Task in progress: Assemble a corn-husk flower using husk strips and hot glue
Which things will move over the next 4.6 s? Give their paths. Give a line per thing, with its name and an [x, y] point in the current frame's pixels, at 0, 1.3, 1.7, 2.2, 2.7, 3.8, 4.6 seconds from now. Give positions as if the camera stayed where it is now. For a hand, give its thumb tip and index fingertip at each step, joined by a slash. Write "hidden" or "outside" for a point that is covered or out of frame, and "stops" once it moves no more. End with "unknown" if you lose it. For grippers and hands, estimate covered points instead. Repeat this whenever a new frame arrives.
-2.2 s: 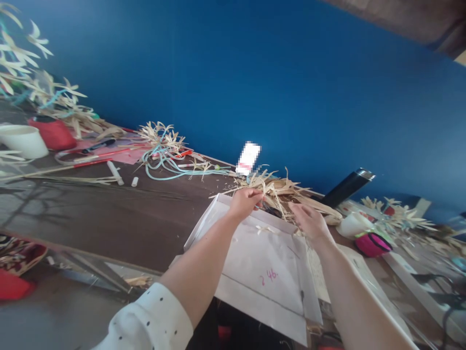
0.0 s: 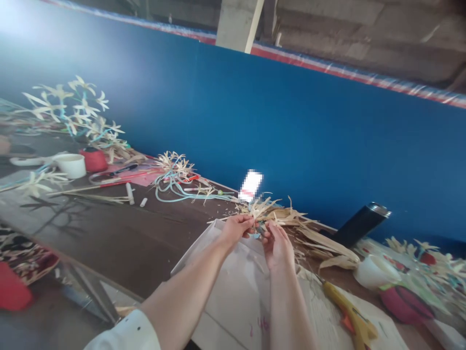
left hand: [257, 219]/[257, 222] [255, 219]/[254, 220] [254, 218]/[253, 218] [254, 216]/[254, 219] [259, 222]/[260, 222] [263, 226]/[263, 226] [263, 227]/[263, 227]
right hand: [269, 222]/[271, 223] [261, 226]/[258, 221] [264, 224]/[262, 222] [255, 229]/[255, 231] [268, 224]/[269, 225] stops

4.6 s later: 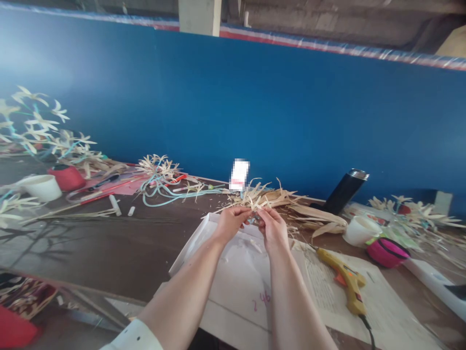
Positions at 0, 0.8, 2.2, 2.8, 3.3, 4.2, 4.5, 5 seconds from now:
corn-husk flower: [254, 205] [253, 204] [245, 200] [243, 201] [243, 199] [236, 199] stops
yellow hot glue gun: [344, 274] [344, 274] [348, 274] [290, 214] [270, 211] [280, 238] [284, 247] [309, 246]
left hand: [253, 212]/[253, 212] [252, 209]/[252, 210] [244, 206]/[247, 208] [243, 204]/[246, 208] [244, 204]/[246, 208] [236, 201]/[239, 201] stops
right hand: [258, 208]/[259, 211] [258, 207]/[258, 208] [350, 281]/[359, 304] [288, 235]/[297, 229] [273, 222]/[273, 223] unknown

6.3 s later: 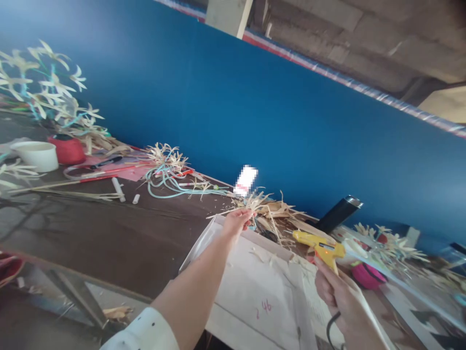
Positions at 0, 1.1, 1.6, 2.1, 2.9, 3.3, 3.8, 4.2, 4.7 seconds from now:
corn-husk flower: [253, 207] [257, 211] [261, 213] [261, 214] [261, 214] stops
yellow hot glue gun: [323, 248] [298, 235] [298, 235] [295, 236] [295, 235] [297, 235] [298, 235] [306, 238] [322, 263]
left hand: [253, 212]/[254, 214] [258, 216]/[258, 218] [260, 218]/[260, 220] stops
right hand: [316, 262]/[313, 265] [291, 246]/[283, 244] [291, 246]/[283, 247] [289, 248]/[283, 248] [288, 247]/[283, 250] [289, 247]/[284, 246] [290, 247]/[284, 246] [299, 250]/[293, 248] unknown

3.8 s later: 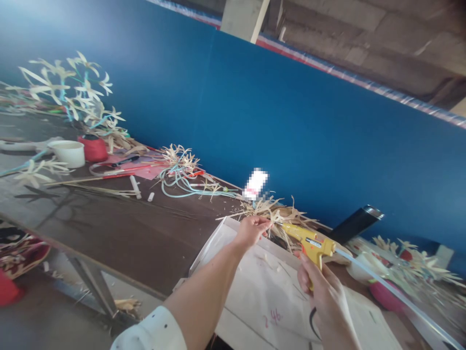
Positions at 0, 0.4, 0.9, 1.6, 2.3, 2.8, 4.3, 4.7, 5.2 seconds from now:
yellow hot glue gun: [313, 243] [322, 247] [340, 276] [359, 308] [372, 308] stops
right hand: [304, 256]/[296, 253] [313, 260]/[306, 257] unknown

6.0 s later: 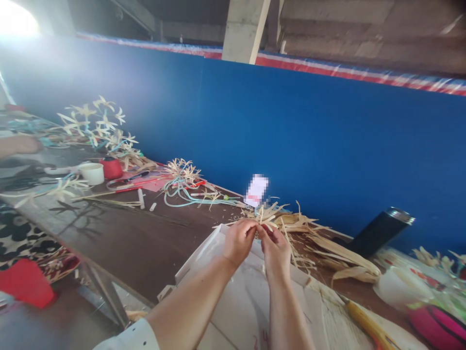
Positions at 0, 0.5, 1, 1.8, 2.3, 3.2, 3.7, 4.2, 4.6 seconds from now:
left hand: [255, 227]/[262, 227] [255, 227]/[261, 227] [256, 225]/[260, 226] [256, 228]/[260, 227] [257, 228]/[261, 228] [264, 232]/[266, 231] [262, 233]/[264, 229] stops

